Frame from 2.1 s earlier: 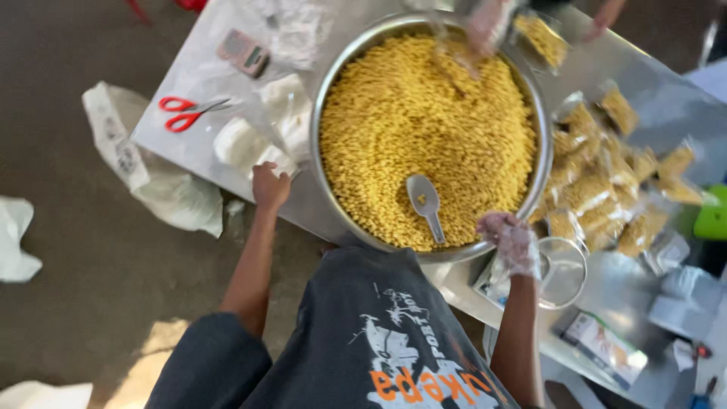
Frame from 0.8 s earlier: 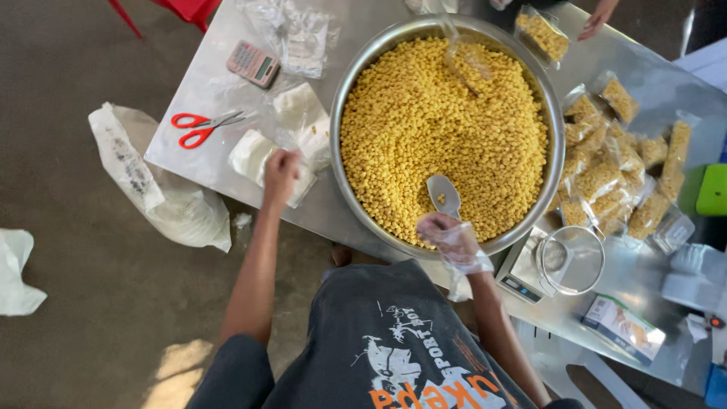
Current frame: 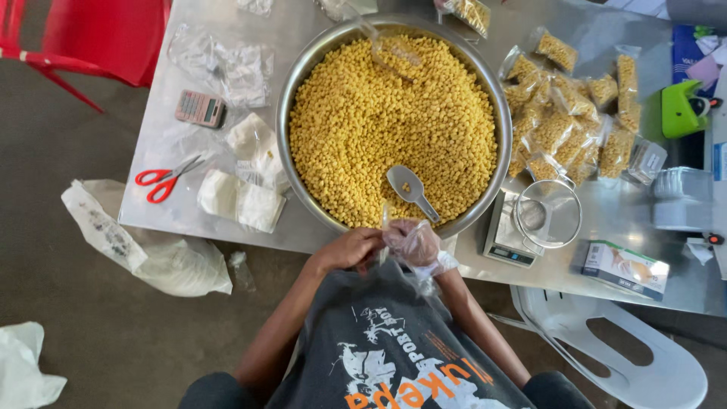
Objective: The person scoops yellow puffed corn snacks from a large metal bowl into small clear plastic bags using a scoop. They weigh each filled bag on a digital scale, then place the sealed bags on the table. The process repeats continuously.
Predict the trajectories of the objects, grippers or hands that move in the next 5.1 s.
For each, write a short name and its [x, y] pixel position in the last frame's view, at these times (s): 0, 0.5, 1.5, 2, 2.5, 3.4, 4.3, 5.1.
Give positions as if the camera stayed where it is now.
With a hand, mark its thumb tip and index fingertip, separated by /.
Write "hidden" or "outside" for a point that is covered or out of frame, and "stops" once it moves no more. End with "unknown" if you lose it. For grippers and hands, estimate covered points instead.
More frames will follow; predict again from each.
gray plastic scoop: [408, 187] [408, 187] [408, 187] [408, 187] [405, 182] [377, 179] [418, 168] [408, 149]
small clear plastic bag: [384, 225] [374, 228] [399, 230] [367, 162] [329, 159] [300, 175] [364, 148] [382, 152]
left hand: [380, 240]/[385, 250] [390, 252]/[384, 248] [398, 229]/[390, 231] [392, 192]/[391, 164] [351, 156]/[346, 153] [310, 165]/[309, 169] [381, 126]/[380, 144] [362, 128]/[397, 136]
right hand: [384, 233]/[387, 234] [383, 238]/[381, 249] [392, 259]/[383, 246] [397, 230]/[387, 202] [412, 202]/[414, 191] [373, 176]/[376, 155] [437, 185]/[449, 182] [440, 147]/[447, 148]

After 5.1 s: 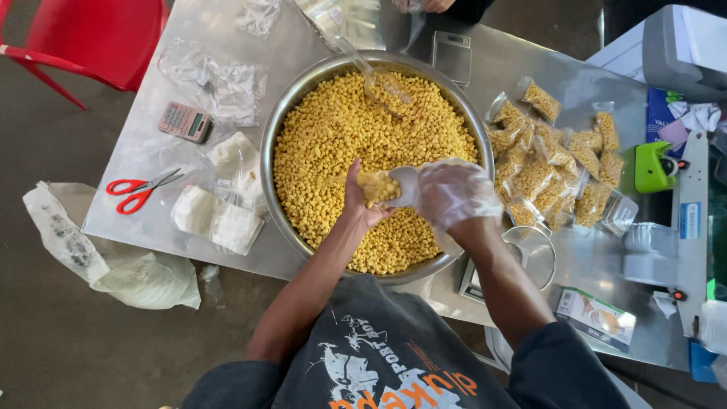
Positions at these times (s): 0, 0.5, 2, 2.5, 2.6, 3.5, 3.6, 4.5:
gray plastic scoop: [398, 187] [397, 216] [421, 198] [438, 203] [425, 206] hidden hidden [383, 216]
small clear plastic bag: [373, 185] [342, 186] [361, 191] [370, 189] [374, 189] [377, 204] [382, 206] [520, 258]
left hand: [355, 160]/[389, 171] [331, 164]/[347, 177] [338, 174]/[359, 178] [349, 172]/[376, 178] [357, 174]/[380, 176] [377, 190]/[390, 195] [384, 193]/[392, 198] [430, 248]/[431, 260]
right hand: [429, 192]/[436, 193] [414, 230]/[425, 220] [446, 221]/[453, 201] [454, 217]/[464, 207] [438, 221]/[452, 210] [397, 214]/[401, 200] [396, 205]/[401, 198] [523, 269]/[543, 262]

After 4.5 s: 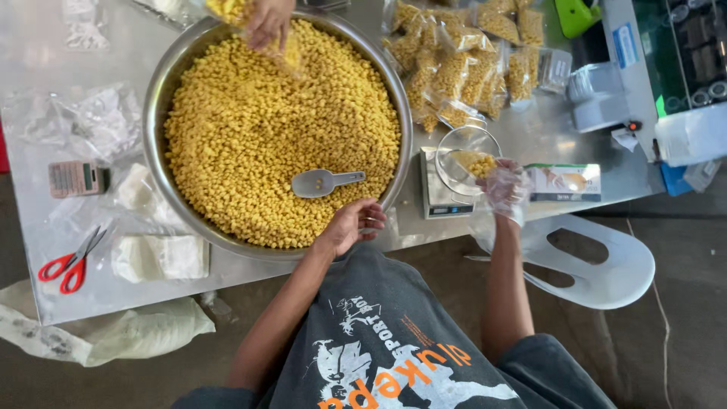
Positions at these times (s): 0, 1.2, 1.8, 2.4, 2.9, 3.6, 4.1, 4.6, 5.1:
small clear plastic bag: [475, 165] [465, 178] [467, 173] [339, 188] [285, 203] [267, 207] [263, 214] [271, 209] [312, 219]
left hand: [370, 200]/[377, 210] [346, 214]/[351, 219] [348, 215]/[354, 220] [314, 178]/[324, 172] [266, 194]/[277, 187] [237, 203]/[250, 195] [245, 209]/[260, 200] [241, 209]/[253, 199] [272, 215]/[259, 206]
right hand: [478, 177]/[495, 162] [484, 203]/[486, 197] [476, 177]/[478, 174] [386, 199]/[394, 174] [318, 211]/[317, 197] [316, 192]/[318, 182] [305, 222]/[294, 203] [313, 200]/[311, 164] [336, 220]/[323, 210]

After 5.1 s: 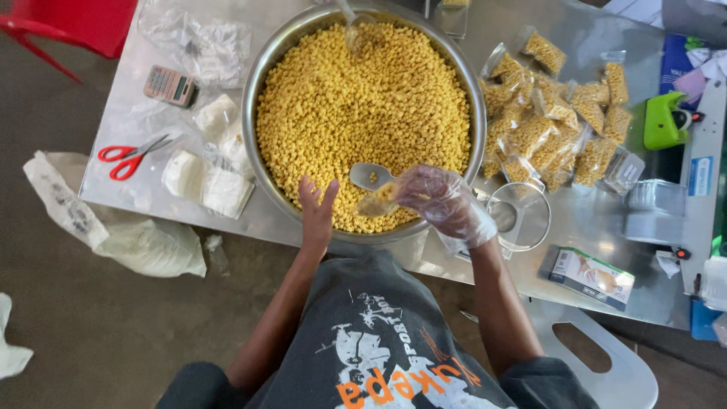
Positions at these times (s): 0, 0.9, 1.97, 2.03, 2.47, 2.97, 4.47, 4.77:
small clear plastic bag: [384, 199] [416, 199] [406, 222] [409, 220] [405, 222] [454, 179] [535, 126] [535, 126]
small clear plastic bag: hidden hidden hidden hidden hidden hidden [319, 177] [348, 224]
left hand: [340, 184]/[327, 174] [423, 200]/[421, 189] [391, 249]/[397, 234] [388, 251]/[388, 236] [382, 261]/[376, 248] [332, 198]/[319, 176] [294, 206]/[302, 204] [311, 221]/[319, 211]
right hand: [406, 207]/[399, 194] [460, 191]/[455, 185] [414, 246]/[417, 243] [414, 244]/[417, 241] [394, 254]/[396, 250] [507, 185]/[488, 179] [352, 192]/[348, 183] [364, 212]/[364, 208]

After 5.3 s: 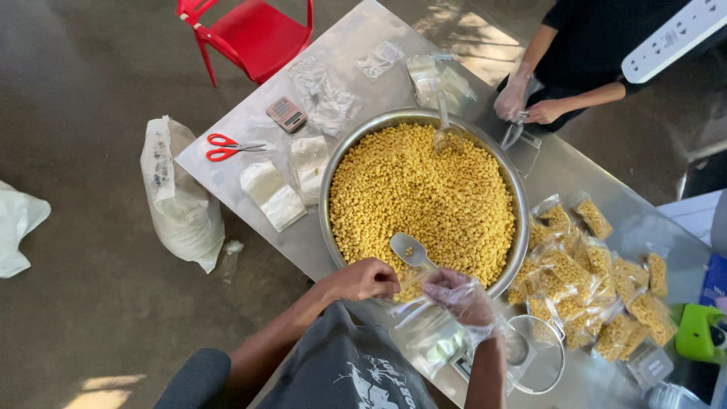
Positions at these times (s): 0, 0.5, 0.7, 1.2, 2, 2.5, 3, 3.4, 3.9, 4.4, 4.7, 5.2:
small clear plastic bag: [413, 289] [432, 291] [431, 302] [429, 292] [428, 284] [434, 293] [430, 230] [404, 202] [373, 191] [346, 200] [341, 206] [360, 200]
left hand: [397, 291]/[395, 292] [424, 289]/[420, 288] [429, 307]/[431, 305] [432, 293]/[432, 299] [439, 310]/[422, 314] [431, 294]/[417, 302] [450, 275]/[427, 275] [428, 241]/[430, 224] [392, 194]/[388, 191] [355, 190]/[354, 193] [348, 193]/[346, 195] [374, 188]/[370, 191]
right hand: [424, 289]/[426, 290] [452, 288]/[466, 290] [437, 298]/[436, 294] [441, 295]/[439, 292] [428, 300]/[426, 300] [432, 308]/[433, 302] [425, 299]/[428, 271] [393, 283]/[409, 236] [434, 271]/[436, 259] [433, 274]/[439, 273] [415, 263]/[412, 259] [431, 262]/[435, 255]

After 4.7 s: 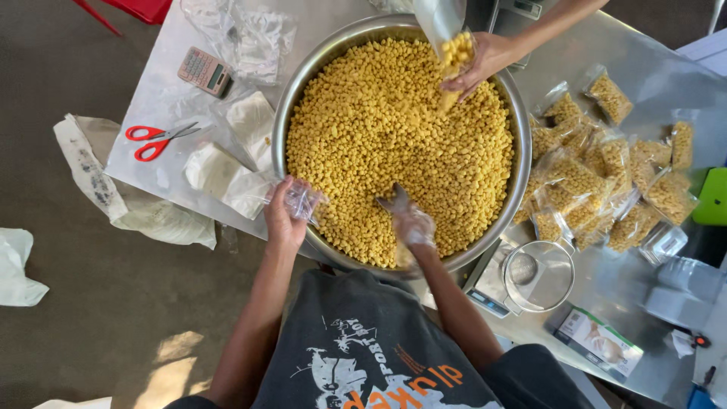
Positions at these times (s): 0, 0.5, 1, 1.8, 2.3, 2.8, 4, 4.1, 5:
gray plastic scoop: [394, 201] [402, 200] [414, 210] [430, 212] [385, 195] [400, 207] [392, 197] [397, 196] [415, 222]
small clear plastic bag: [284, 198] [307, 180] [352, 178] [357, 188] [332, 180] [352, 182] [309, 186] [305, 184] [364, 191]
left hand: [287, 180]/[288, 180] [318, 162]/[318, 163] [374, 164]/[361, 169] [327, 164]/[360, 171] [317, 165]/[333, 162] [358, 168]/[363, 169] [297, 170]/[320, 166] [298, 170]/[314, 166] [339, 172]/[371, 170]
right hand: [400, 212]/[396, 205] [412, 222]/[417, 208] [432, 234]/[442, 228] [455, 237]/[459, 227] [395, 211]/[391, 206] [446, 211]/[437, 197] [409, 206]/[397, 202] [415, 224]/[411, 214] [441, 248]/[442, 234]

